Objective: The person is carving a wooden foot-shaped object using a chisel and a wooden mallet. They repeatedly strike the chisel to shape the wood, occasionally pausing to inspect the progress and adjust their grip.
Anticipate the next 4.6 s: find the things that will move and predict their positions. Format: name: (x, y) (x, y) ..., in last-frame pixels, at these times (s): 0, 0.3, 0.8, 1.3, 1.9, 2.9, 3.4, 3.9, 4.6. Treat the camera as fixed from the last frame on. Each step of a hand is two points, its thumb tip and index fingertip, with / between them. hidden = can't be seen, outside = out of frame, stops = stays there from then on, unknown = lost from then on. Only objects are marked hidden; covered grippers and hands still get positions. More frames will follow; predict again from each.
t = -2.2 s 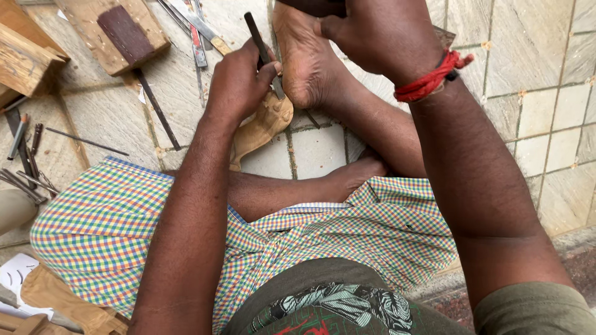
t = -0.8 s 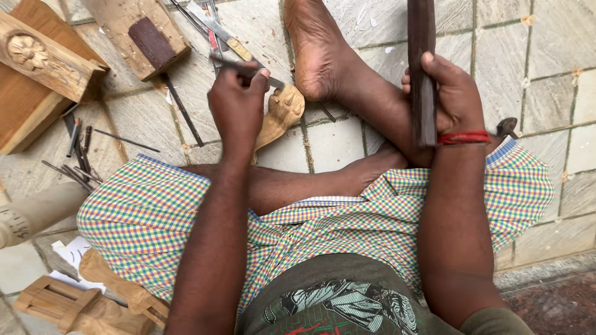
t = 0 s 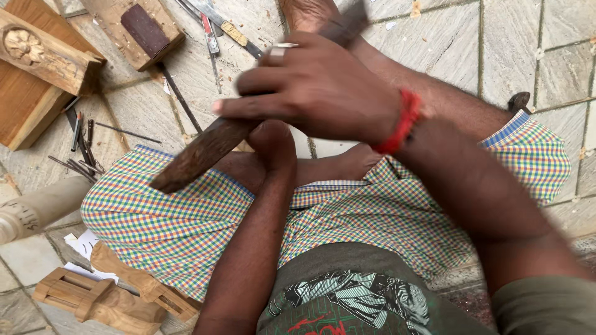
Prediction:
dark wooden mallet stick: (244, 119) (215, 106) (242, 108) (243, 103) (254, 110) (270, 112) (278, 100) (275, 97) (302, 99)
flat steel chisel: (241, 102) (242, 117) hidden hidden hidden hidden hidden hidden (245, 131)
left hand: (261, 101)/(253, 86) (258, 100)/(248, 87) (258, 98)/(247, 87) (258, 97)/(246, 87) (260, 95)/(246, 85) (263, 93)/(245, 83) (263, 92)/(243, 81) (264, 92)/(243, 83) (269, 114)/(270, 110)
right hand: (271, 109)/(229, 99) (252, 93)/(202, 87) (261, 100)/(215, 95) (261, 102)/(210, 95) (274, 105)/(226, 102) (301, 102)/(252, 101) (291, 96)/(241, 97) (295, 95)/(245, 92) (326, 98)/(300, 69)

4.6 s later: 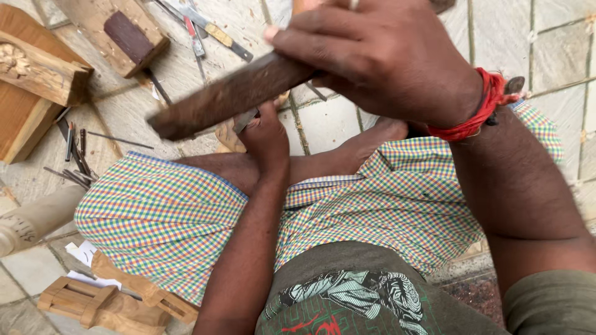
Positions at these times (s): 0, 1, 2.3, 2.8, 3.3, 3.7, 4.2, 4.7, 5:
dark wooden mallet stick: (284, 73) hidden outside outside outside outside outside outside outside
flat steel chisel: (246, 119) (228, 94) hidden (225, 139) (322, 39) (299, 16) (292, 24) (288, 10) (287, 13)
carved wooden foot: (233, 132) (233, 132) (266, 105) (272, 108) (271, 101) stops
left hand: (268, 101)/(270, 97) (245, 84)/(232, 70) (267, 116)/(235, 86) (287, 110)/(257, 121) (337, 28)/(333, 26) outside outside outside outside

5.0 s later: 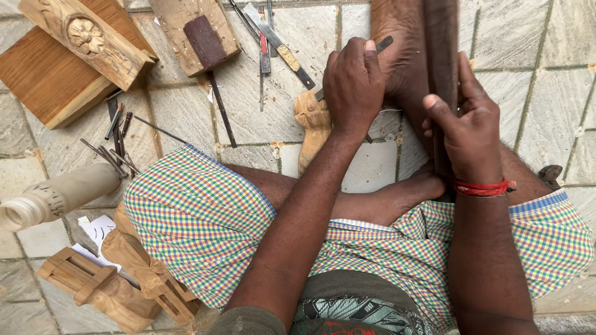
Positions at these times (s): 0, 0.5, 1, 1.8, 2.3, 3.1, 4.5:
dark wooden mallet stick: (442, 70) (534, 80) (523, 95) (519, 95) (522, 83) (450, 139) (476, 125)
flat steel chisel: (354, 69) (320, 105) (267, 178) hidden hidden (387, 109) (382, 109)
carved wooden foot: (315, 132) (315, 132) (312, 160) (329, 163) stops
left hand: (369, 45)/(368, 56) (323, 133)/(345, 112) (316, 161)/(282, 139) (298, 146)/(281, 133) (391, 154)/(377, 154) (413, 90)/(406, 96) (405, 86)/(396, 90)
right hand: (423, 105)/(456, 58) (511, 97)/(529, 67) (513, 95)/(508, 89) (504, 97)/(504, 90) (524, 84)/(510, 84) (448, 174)/(477, 128) (450, 180)/(488, 121)

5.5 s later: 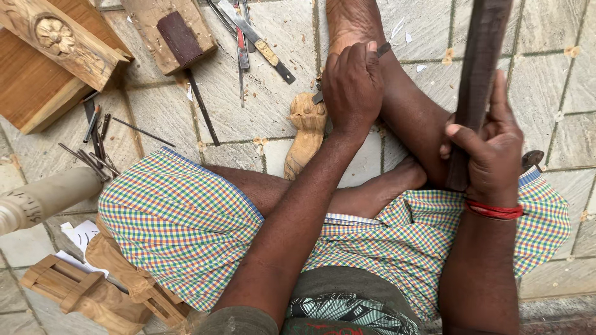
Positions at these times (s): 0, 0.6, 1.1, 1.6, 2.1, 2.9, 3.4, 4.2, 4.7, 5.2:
dark wooden mallet stick: (477, 88) (431, 89) (426, 98) (450, 81) (444, 79) (426, 83) (452, 81) (449, 75) (411, 87) (480, 36)
flat steel chisel: (351, 73) (368, 81) (383, 84) (377, 86) (364, 70) (359, 73) (356, 64) (367, 56) (348, 70) (280, 129)
left hand: (372, 46)/(366, 59) (369, 47)/(364, 60) (367, 48)/(361, 63) (369, 55)/(364, 69) (365, 47)/(361, 57) (364, 47)/(361, 57) (364, 41)/(358, 51) (369, 48)/(368, 51) (358, 38)/(356, 49) (289, 61)/(291, 64)
right hand: (446, 132)/(486, 74) (424, 144)/(452, 82) (420, 150)/(439, 90) (435, 133)/(465, 77) (433, 132)/(463, 75) (418, 134)/(445, 75) (436, 121)/(468, 66) (437, 117)/(465, 61) (420, 132)/(439, 73) (459, 81)/(499, 38)

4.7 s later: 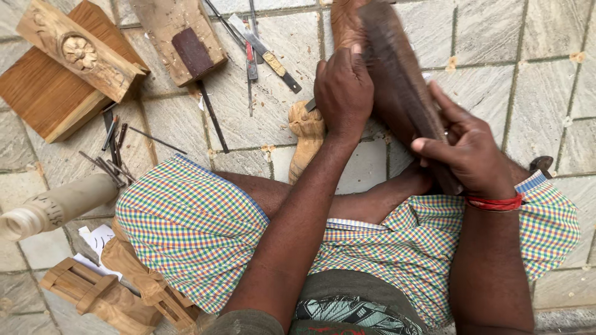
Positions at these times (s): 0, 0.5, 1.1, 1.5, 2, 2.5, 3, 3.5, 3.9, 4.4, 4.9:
dark wooden mallet stick: (410, 98) (478, 47) (471, 30) (484, 27) (494, 38) stops
flat steel chisel: (337, 86) (288, 90) (253, 141) (263, 138) stops
carved wooden foot: (306, 140) (306, 140) (306, 140) (306, 140) (306, 140) (315, 145) (321, 139) (322, 142) (321, 137) stops
long dark metal file: (213, 116) (213, 116) (213, 116) (213, 116) (260, 141) (331, 154) (329, 149) (332, 147) (329, 140) (322, 130) (325, 136)
left hand: (358, 51)/(356, 61) (291, 74)/(293, 77) (270, 107)/(268, 107) (217, 114)/(201, 117) (271, 145)/(268, 145) (318, 149)/(287, 118) (330, 142)/(293, 101) (318, 138)/(299, 104) stops
right hand: (419, 142)/(437, 84) (459, 91)/(498, 49) (453, 90)/(482, 66) (459, 85)/(485, 74) (425, 140)/(425, 129) (337, 171)/(332, 147) (331, 163)/(332, 152) (330, 159)/(327, 141) (324, 151)/(324, 131) (320, 146)/(319, 130) (324, 143)/(320, 127)

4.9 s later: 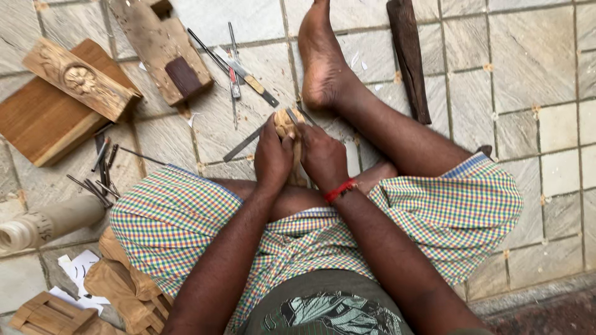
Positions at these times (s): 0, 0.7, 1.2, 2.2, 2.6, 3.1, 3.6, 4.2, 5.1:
long dark metal file: (300, 128) (298, 126) (301, 126) (315, 128) (321, 132) (315, 120) (320, 114) (319, 114) (319, 128)
left hand: (290, 135)/(272, 113) (292, 133)/(274, 112) (292, 134)/(274, 113) (293, 138)/(279, 106) (296, 137)/(277, 110) (298, 135)/(280, 104) (296, 133)/(276, 100) (295, 135)/(263, 105) (302, 150)/(278, 125)
right hand: (300, 134)/(295, 122) (299, 129)/(296, 121) (302, 132)/(300, 121) (313, 131)/(309, 116) (320, 143)/(318, 132) (319, 132)/(315, 123) (322, 131)/(318, 123) (319, 126)/(315, 117) (321, 132)/(314, 126)

